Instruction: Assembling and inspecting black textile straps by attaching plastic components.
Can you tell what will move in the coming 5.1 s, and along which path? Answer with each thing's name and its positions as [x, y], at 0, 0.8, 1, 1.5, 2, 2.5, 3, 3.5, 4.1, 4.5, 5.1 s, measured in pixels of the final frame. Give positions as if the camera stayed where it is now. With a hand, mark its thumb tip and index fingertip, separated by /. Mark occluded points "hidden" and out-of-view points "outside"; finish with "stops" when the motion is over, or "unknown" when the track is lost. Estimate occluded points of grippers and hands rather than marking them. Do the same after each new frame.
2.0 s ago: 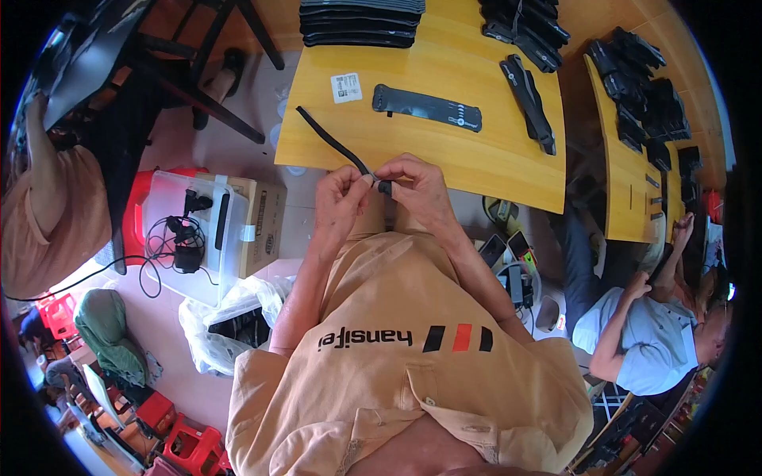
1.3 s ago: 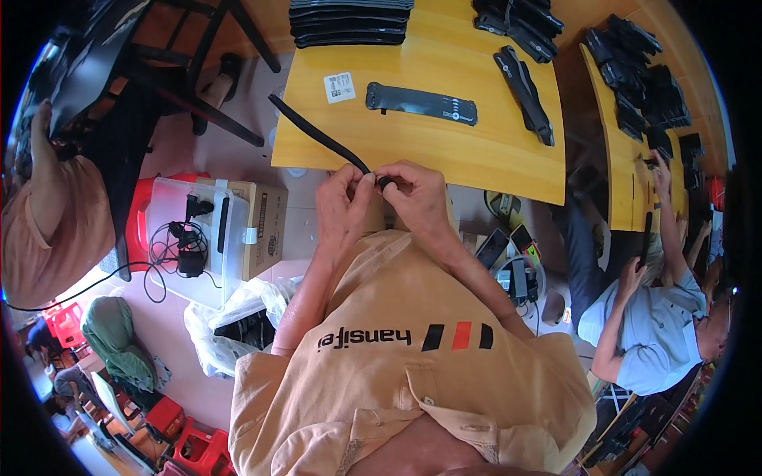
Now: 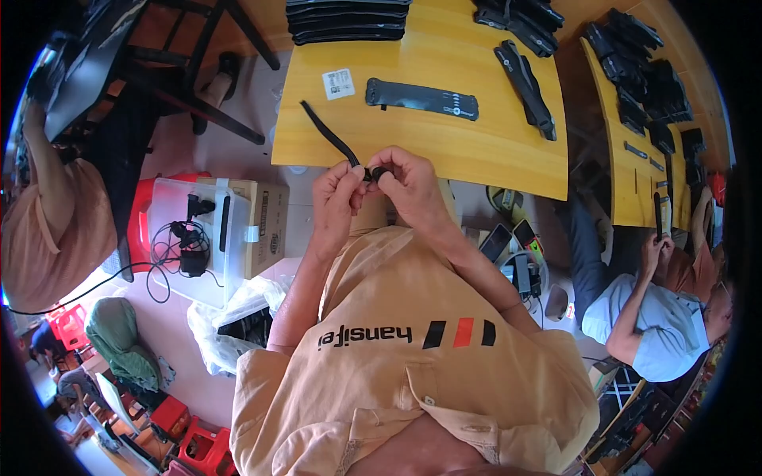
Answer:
bunch of black hook-and-loop straps: [337, 143] [358, 174] [356, 168] [356, 167] [368, 189] [223, 191] [310, 126] [316, 116] stops
black strap with white logo: hidden hidden hidden hidden hidden [604, 171] [554, 141] [502, 187] [420, 135] [418, 118] [421, 117]
left hand: [359, 168]/[360, 190] [359, 193]/[358, 219] [369, 184]/[368, 211] [362, 179]/[360, 210] [336, 191]/[319, 224] [172, 213]/[177, 236] [319, 163]/[336, 175] [389, 162]/[379, 138] [373, 132]/[375, 137] [371, 108]/[365, 108] [370, 107]/[363, 108]
right hand: [376, 172]/[371, 168] [384, 193]/[390, 210] [385, 186]/[387, 206] [372, 187]/[375, 204] [417, 167]/[404, 190] [629, 166]/[624, 182] [595, 171]/[587, 158] [544, 200]/[519, 179] [489, 148]/[482, 135] [474, 128]/[474, 123] [479, 131]/[476, 123]

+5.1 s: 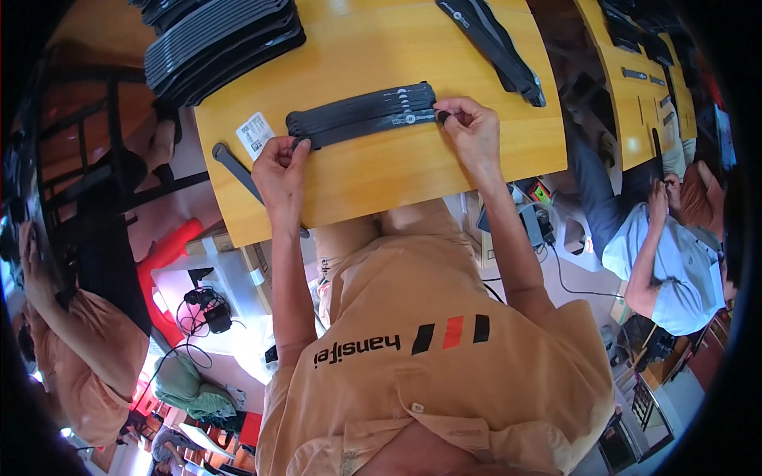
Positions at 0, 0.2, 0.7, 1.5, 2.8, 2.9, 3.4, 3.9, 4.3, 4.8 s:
bunch of black hook-and-loop straps: [249, 182] [249, 182] [249, 182] [249, 182] [249, 182] [249, 182] [249, 182] [249, 182] [249, 182] [265, 199]
left hand: [304, 141]/[297, 143] [304, 142]/[297, 145] [302, 143]/[296, 146] [299, 143]/[294, 147] [301, 138]/[292, 142] [301, 137]/[290, 141] [290, 132]/[281, 134] [352, 142]/[307, 105] [293, 162]/[248, 143] [283, 214]/[274, 209]
right hand: [443, 116]/[437, 107] [444, 117]/[436, 107] [441, 118]/[436, 107] [440, 119]/[434, 107] [438, 113]/[435, 106] [437, 111]/[434, 105] [442, 103]/[434, 97] [408, 130]/[413, 89] [405, 145]/[406, 105] [345, 233]/[332, 220]

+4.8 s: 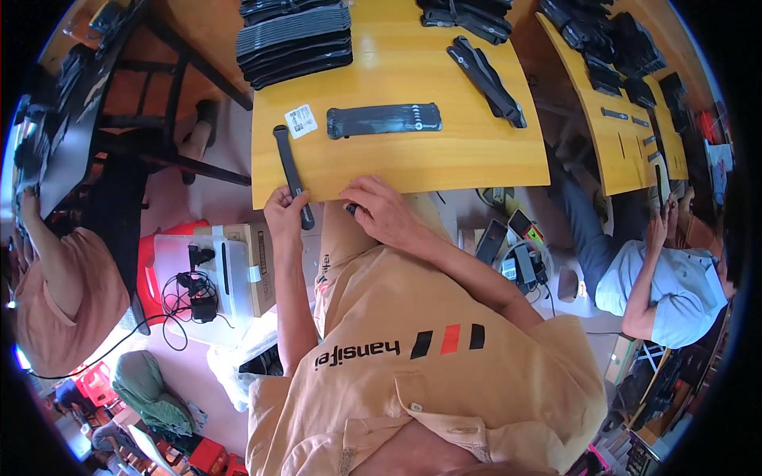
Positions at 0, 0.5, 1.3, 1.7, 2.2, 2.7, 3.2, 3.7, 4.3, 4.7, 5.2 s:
bunch of black hook-and-loop straps: [292, 176] [307, 182] [300, 178] [307, 171] [312, 192] [303, 189] [304, 188] [312, 199] [320, 194] [312, 196] [301, 196]
left hand: [304, 192]/[297, 188] [324, 199]/[333, 194] [342, 197]/[341, 192] [349, 201]/[348, 199] [354, 201]/[361, 214] [347, 199]/[353, 219] [335, 197]/[339, 222] [343, 212]/[345, 240] [338, 217]/[336, 248] [344, 214]/[343, 246] [342, 215]/[347, 239]
right hand: [356, 211]/[347, 195] [359, 217]/[347, 201] [375, 211]/[364, 201] [372, 216]/[363, 201] [364, 213]/[364, 205] [362, 207]/[356, 198] [358, 196]/[350, 194] [352, 220]/[352, 225] [363, 231]/[360, 245] [363, 223]/[359, 226] [371, 226]/[351, 218]

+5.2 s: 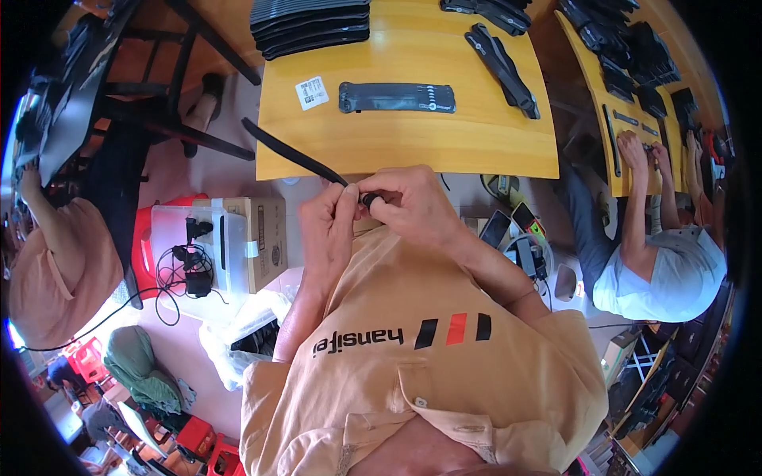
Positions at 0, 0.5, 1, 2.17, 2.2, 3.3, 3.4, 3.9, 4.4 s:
bunch of black hook-and-loop straps: [310, 164] [305, 163] [307, 159] [341, 158] [339, 154] [342, 173] [347, 187] [275, 195] [249, 151]
black strap with white logo: hidden hidden hidden hidden hidden hidden hidden [460, 129] [541, 143]
left hand: [351, 187]/[353, 213] [351, 187]/[349, 212] [329, 173]/[332, 206] [348, 186]/[344, 220] [349, 182]/[346, 216] [337, 179]/[342, 213] [330, 177]/[333, 213] [178, 226]/[181, 255] [231, 186]/[245, 202]
right hand: [380, 200]/[360, 191] [372, 198]/[357, 188] [363, 182]/[347, 175] [370, 196]/[367, 206] [369, 193]/[366, 203] [358, 189]/[358, 206] [371, 176]/[367, 199] [580, 116]/[570, 111] [617, 146]/[604, 166]

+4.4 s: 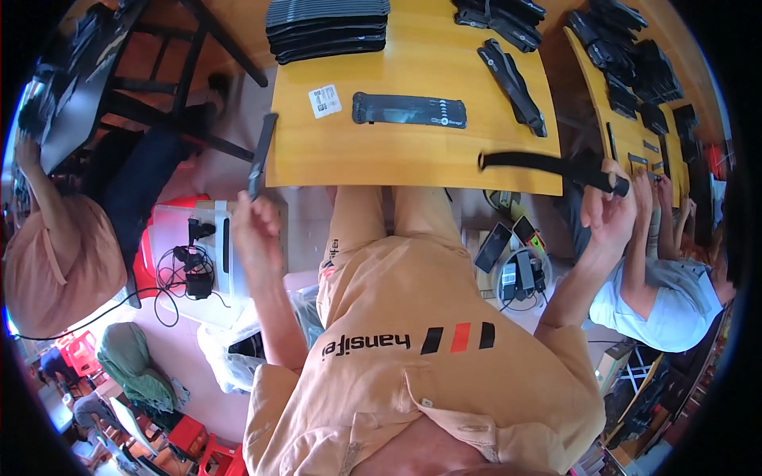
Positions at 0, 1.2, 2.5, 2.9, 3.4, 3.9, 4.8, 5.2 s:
bunch of black hook-and-loop straps: [261, 157] [298, 134] stops
black strap with white logo: [550, 164] [413, 198] [410, 124] stops
left hand: [241, 192]/[255, 209] [385, 205]/[386, 208] [355, 124]/[350, 125] stops
right hand: [622, 170]/[609, 188] [480, 191]/[468, 183] [468, 135]/[468, 128] stops

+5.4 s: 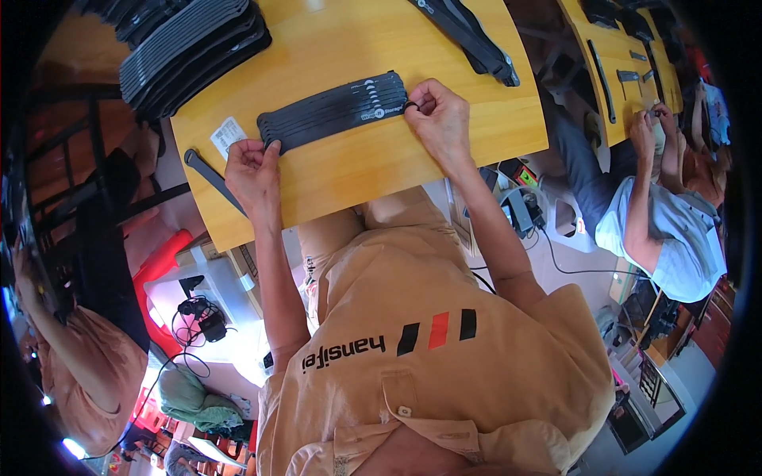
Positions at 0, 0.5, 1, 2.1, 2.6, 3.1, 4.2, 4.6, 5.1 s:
bunch of black hook-and-loop straps: [221, 186] [221, 186] [221, 186] [214, 204] [248, 249] [257, 245] [260, 252] [250, 258] [246, 260]
left hand: [274, 142]/[264, 147] [293, 136]/[271, 125] [369, 146]/[328, 104] [222, 223]/[222, 229] [262, 241]/[269, 227] [283, 245]/[290, 228] [287, 259]/[296, 244] [291, 260]/[297, 250] [300, 257]/[298, 252]
right hand: [411, 107]/[415, 101] [427, 104]/[422, 84] [377, 132]/[382, 84] [365, 174]/[339, 161] [316, 263]/[288, 262] [331, 254]/[312, 248] [327, 264]/[302, 265] [333, 263]/[313, 263] [332, 263]/[315, 260]

